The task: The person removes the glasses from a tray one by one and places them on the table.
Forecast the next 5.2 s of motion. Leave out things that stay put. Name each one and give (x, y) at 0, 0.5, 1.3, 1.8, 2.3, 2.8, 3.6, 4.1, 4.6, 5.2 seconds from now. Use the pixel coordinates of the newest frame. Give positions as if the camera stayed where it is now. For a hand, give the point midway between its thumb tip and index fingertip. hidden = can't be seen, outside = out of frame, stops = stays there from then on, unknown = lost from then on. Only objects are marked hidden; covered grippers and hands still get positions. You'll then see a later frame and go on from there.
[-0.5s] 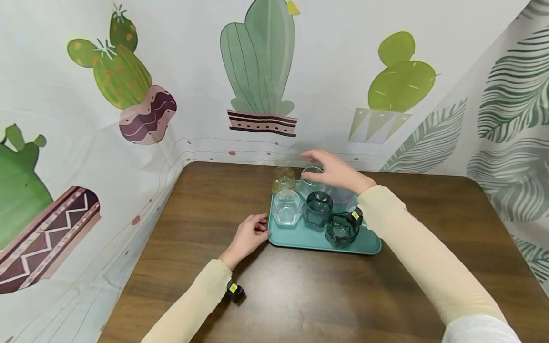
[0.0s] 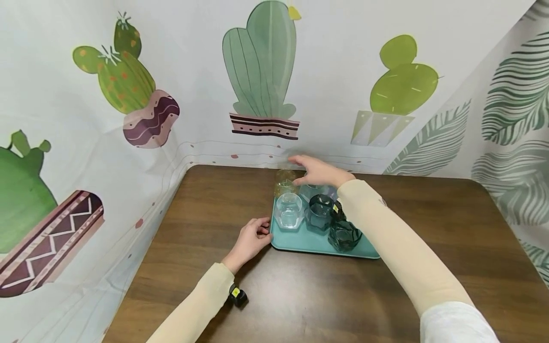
amber glass: (286, 183) (286, 183) (287, 180) (286, 169) (302, 160) (329, 156) (385, 162) (407, 173) (408, 179) (404, 179)
right hand: (292, 171) (284, 177) (284, 177) (286, 165) (303, 155) (332, 149) (391, 154) (414, 167) (415, 171) (409, 173)

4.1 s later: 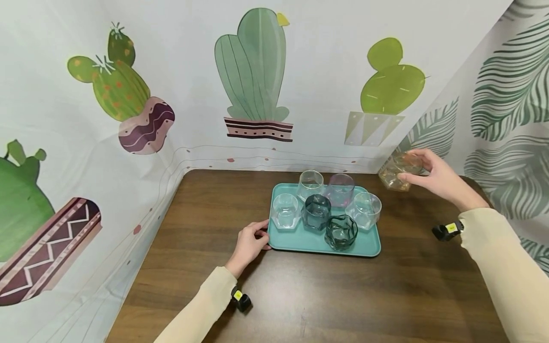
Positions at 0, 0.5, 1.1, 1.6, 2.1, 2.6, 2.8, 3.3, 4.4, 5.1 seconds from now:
right hand: (406, 165) (408, 169) (403, 171) (402, 171) (407, 168) (415, 162) (408, 159) (376, 160) (323, 169) (312, 178)

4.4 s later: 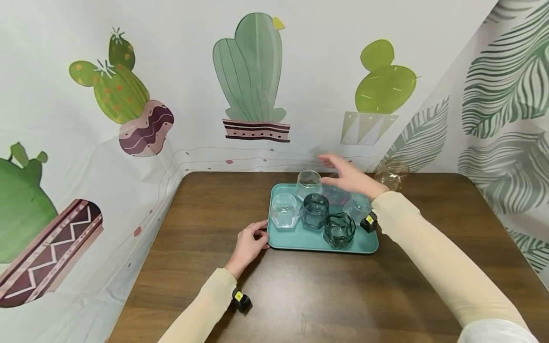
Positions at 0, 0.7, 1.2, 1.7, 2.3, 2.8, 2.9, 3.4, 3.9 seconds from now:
clear glass: (309, 184) (309, 184) (308, 184) (308, 182) (310, 170) (325, 164) (329, 162) (350, 160) (375, 163)
right hand: (321, 168) (309, 178) (307, 180) (308, 179) (312, 166) (326, 158) (330, 156) (352, 154) (379, 155)

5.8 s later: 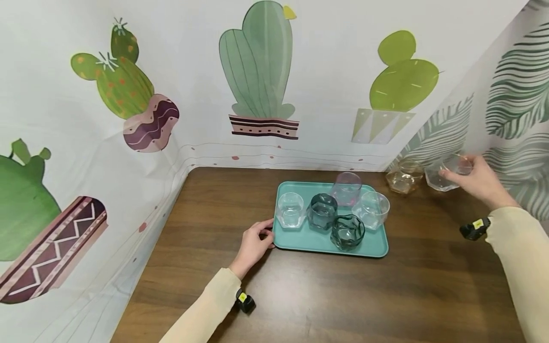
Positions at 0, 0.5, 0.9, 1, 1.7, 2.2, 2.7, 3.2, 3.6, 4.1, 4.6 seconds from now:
clear glass: (447, 173) (440, 177) stops
right hand: (456, 164) (449, 168) (448, 170) (447, 170) (447, 169) (456, 159) (445, 153) (410, 163) (378, 176) (355, 181) (347, 183)

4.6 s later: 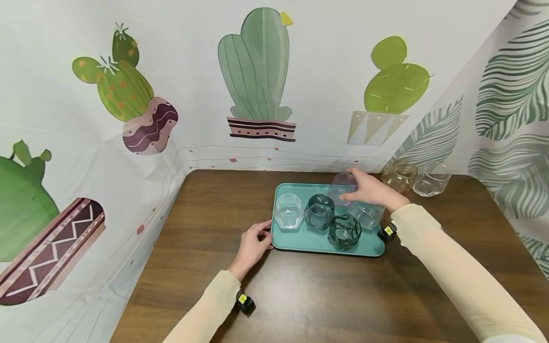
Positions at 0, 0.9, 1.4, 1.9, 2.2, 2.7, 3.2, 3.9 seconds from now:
pink glass: (343, 189) (351, 180) (374, 170) (405, 171) (423, 175) (452, 186) (474, 195) (472, 189)
right hand: (344, 184) (351, 174) (375, 162) (408, 160) (425, 164) (457, 174) (483, 182) (484, 179)

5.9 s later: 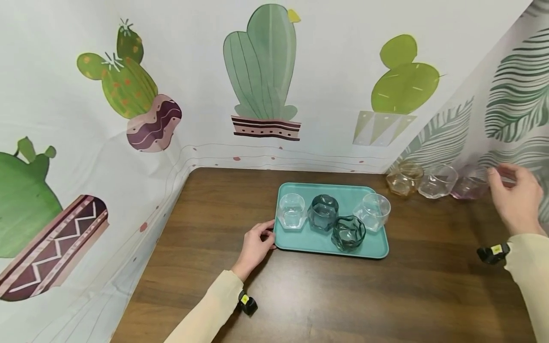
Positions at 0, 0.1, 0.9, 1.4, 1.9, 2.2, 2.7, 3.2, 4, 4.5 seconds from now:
clear glass: (372, 212) (372, 212) (372, 212) (372, 212) (372, 212) (373, 211) (374, 212) (384, 212) (417, 209) (438, 207)
right hand: (503, 167) (499, 167) (415, 197) (391, 209) (381, 210) (378, 210) (377, 210) (388, 211) (425, 206) (445, 204)

